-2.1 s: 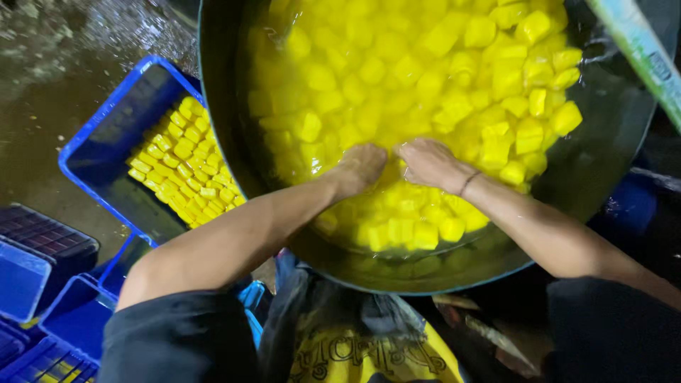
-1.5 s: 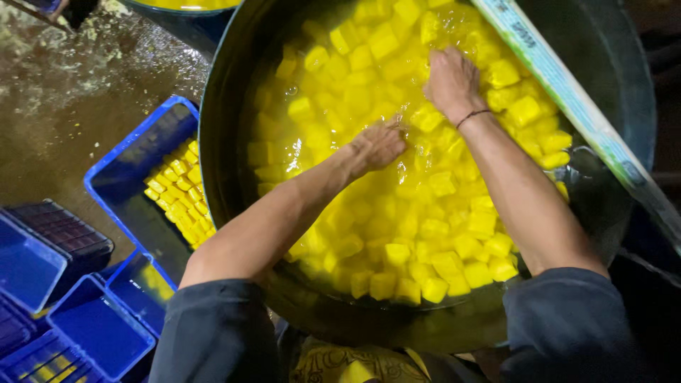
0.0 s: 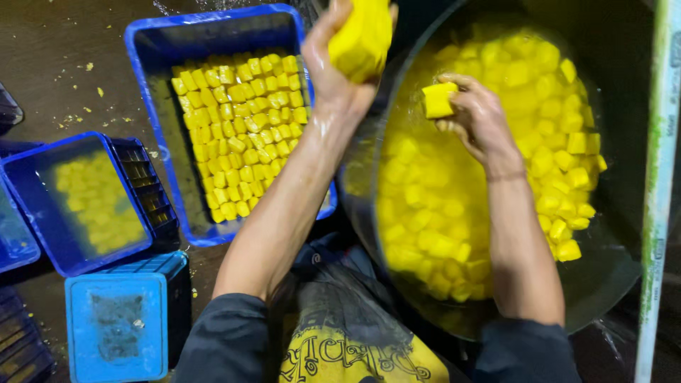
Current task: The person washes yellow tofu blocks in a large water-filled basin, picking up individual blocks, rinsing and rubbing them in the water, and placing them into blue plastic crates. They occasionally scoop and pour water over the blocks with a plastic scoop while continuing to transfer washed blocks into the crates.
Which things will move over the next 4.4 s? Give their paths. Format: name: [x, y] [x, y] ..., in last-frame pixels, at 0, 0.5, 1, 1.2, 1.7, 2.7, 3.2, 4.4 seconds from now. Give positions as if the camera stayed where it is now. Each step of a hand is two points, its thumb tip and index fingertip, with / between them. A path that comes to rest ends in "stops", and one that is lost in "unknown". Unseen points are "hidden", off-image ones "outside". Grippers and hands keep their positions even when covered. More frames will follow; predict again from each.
stack of yellow tofu blocks: [360, 37] [285, 121] [202, 64] [202, 68] hidden hidden hidden hidden
stack of yellow tofu blocks: hidden hidden hidden hidden hidden hidden [448, 127] [400, 50]
left hand: [341, 12]/outside [271, 90]/[302, 80] [224, 101]/[213, 89] [224, 103]/[210, 81] [306, 67]/[294, 38] [422, 170]/[427, 162] [449, 133]/[458, 114] [362, 11]/[385, 11]
right hand: [449, 96]/[438, 76] [255, 147]/[260, 85] [156, 44]/[188, 20] [162, 35]/[187, 26] [288, 186]/[299, 154] [479, 134]/[484, 142] [494, 90]/[503, 82] [397, 150]/[393, 128]

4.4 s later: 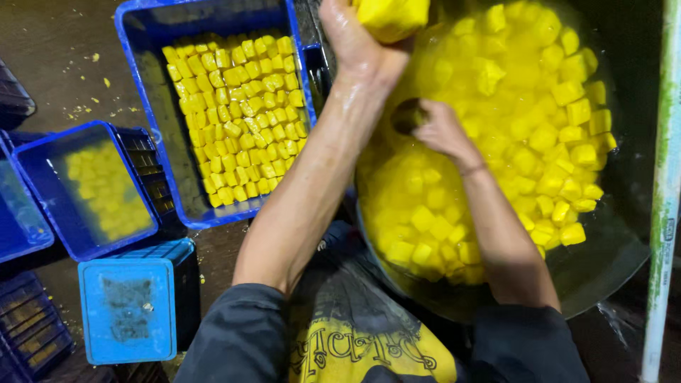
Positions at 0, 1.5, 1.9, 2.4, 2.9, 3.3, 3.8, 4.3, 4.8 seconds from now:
cream heart-shaped plastic scoop: hidden hidden hidden [476, 277] [461, 268] [430, 305] [259, 196] [243, 112] [522, 115]
stack of yellow tofu blocks: [392, 15] [268, 47] hidden hidden hidden hidden hidden hidden hidden
left hand: outside [275, 86]/[274, 56] [243, 99]/[235, 77] [300, 139]/[283, 107] unknown
right hand: [393, 127]/[389, 104] [225, 35]/outside [346, 280]/[357, 271] [438, 273]/[438, 272] [456, 270]/[449, 273] [419, 333]/[403, 342] [273, 254]/[273, 253] [240, 177]/[247, 168] [449, 191]/[473, 192]

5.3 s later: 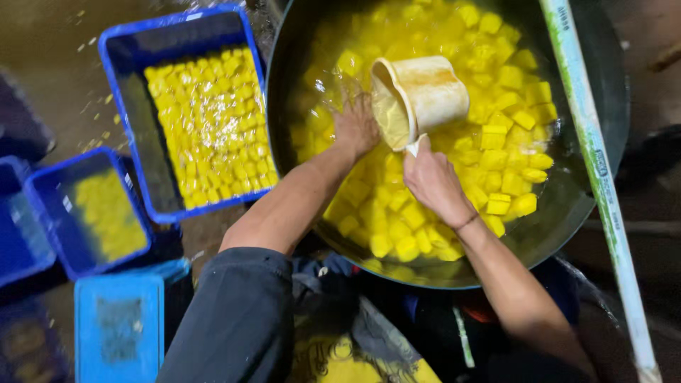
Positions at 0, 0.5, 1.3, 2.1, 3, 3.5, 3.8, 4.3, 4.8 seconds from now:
cream heart-shaped plastic scoop: [419, 101] [404, 94] [363, 115] [396, 89] [369, 69] [376, 99] [410, 71] [391, 91] [391, 88]
left hand: [377, 125]/[369, 90] [364, 119]/[351, 86] [405, 221]/[397, 212] [367, 127]/[340, 95] [422, 219]/[398, 201] [411, 221]/[394, 215] [371, 115]/[352, 78] [360, 136]/[335, 96] [370, 130]/[344, 93]
right hand: [411, 161]/[420, 152] [397, 144]/[398, 143] [387, 216]/[397, 191] [407, 144]/[407, 142] [425, 142]/[420, 141] [394, 190]/[404, 160] [416, 133]/[423, 114] [401, 146]/[408, 141] [405, 137]/[402, 133]

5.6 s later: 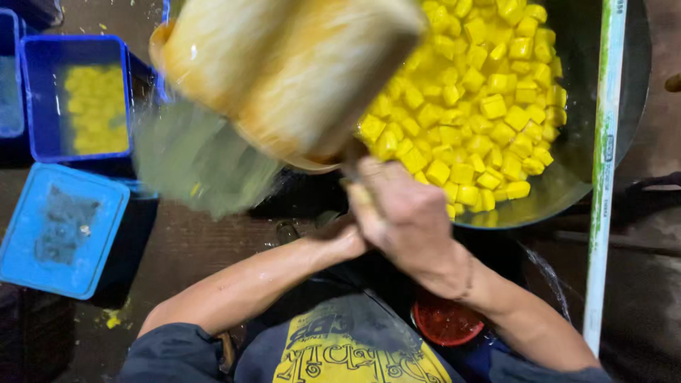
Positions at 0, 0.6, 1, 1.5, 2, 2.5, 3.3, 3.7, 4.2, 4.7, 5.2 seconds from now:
cream heart-shaped plastic scoop: [293, 74] [454, 57] [443, 65] [441, 64] [445, 9] [436, 34] [447, 56] [442, 62] [448, 32] [238, 63] [499, 305]
left hand: [389, 180]/[416, 189] [400, 96]/[392, 50] [401, 109]/[388, 58] [396, 109]/[386, 94] [429, 188]/[412, 168] [390, 162]/[391, 137] [398, 102]/[388, 70] [403, 106]/[392, 67] [410, 102]/[395, 73] [417, 217]/[405, 186] [402, 203]/[398, 191]
right hand: [357, 187]/[363, 161] [442, 113]/[449, 113] [438, 119]/[438, 119] [439, 108]/[435, 109] [474, 98]/[464, 91] [422, 143]/[437, 117] [439, 110]/[443, 111] [438, 113]/[438, 116] [469, 84]/[458, 87] [308, 188]/[327, 172] [480, 357]/[482, 353]

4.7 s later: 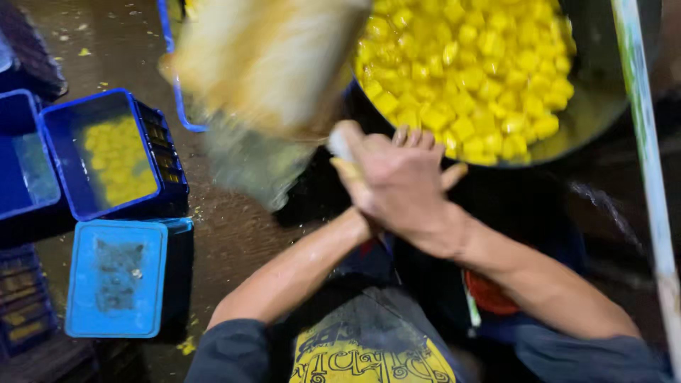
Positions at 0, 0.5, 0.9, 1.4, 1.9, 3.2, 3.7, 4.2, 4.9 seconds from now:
cream heart-shaped plastic scoop: [266, 62] [554, 245] hidden hidden hidden hidden hidden hidden hidden
stack of yellow tofu blocks: hidden hidden hidden hidden [432, 81] hidden [273, 75] [295, 127] hidden
left hand: [455, 174]/[436, 148] [436, 166]/[428, 156] [384, 119]/[392, 116] [418, 102]/[419, 104] [428, 85]/[441, 79] unknown
right hand: [353, 165]/[368, 145] [549, 298]/[549, 294] [509, 150]/[521, 140] [459, 139]/[460, 128] [478, 64]/[486, 64] [405, 27]/[406, 19] [252, 75]/[258, 28] [268, 122]/[288, 116] [418, 135]/[421, 132]

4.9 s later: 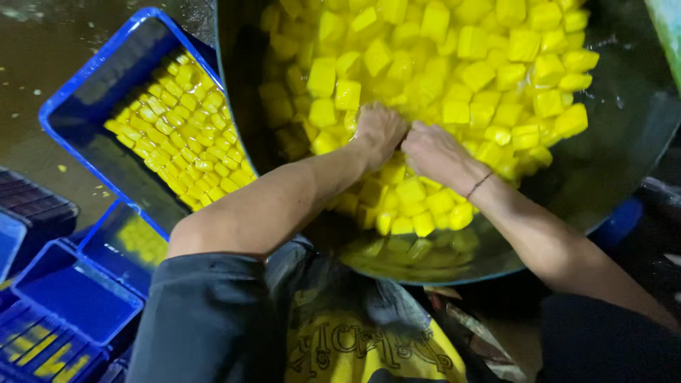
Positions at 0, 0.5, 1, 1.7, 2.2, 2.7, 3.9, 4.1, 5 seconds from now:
stack of yellow tofu blocks: hidden hidden [405, 18] outside [194, 96] [245, 207] hidden hidden hidden
left hand: [388, 140]/[390, 132] [383, 93]/[379, 79] [384, 16]/outside outside [162, 97]/[167, 61] [222, 194]/[246, 171] [393, 113]/[392, 106] [373, 111]/[374, 104] outside
right hand: [411, 161]/[413, 156] [380, 17]/[400, 9] [427, 23]/[427, 5] [375, 2]/outside [294, 138]/[285, 99] [209, 238]/[204, 216] [409, 113]/[422, 88] [416, 95]/[415, 81] [424, 1]/outside

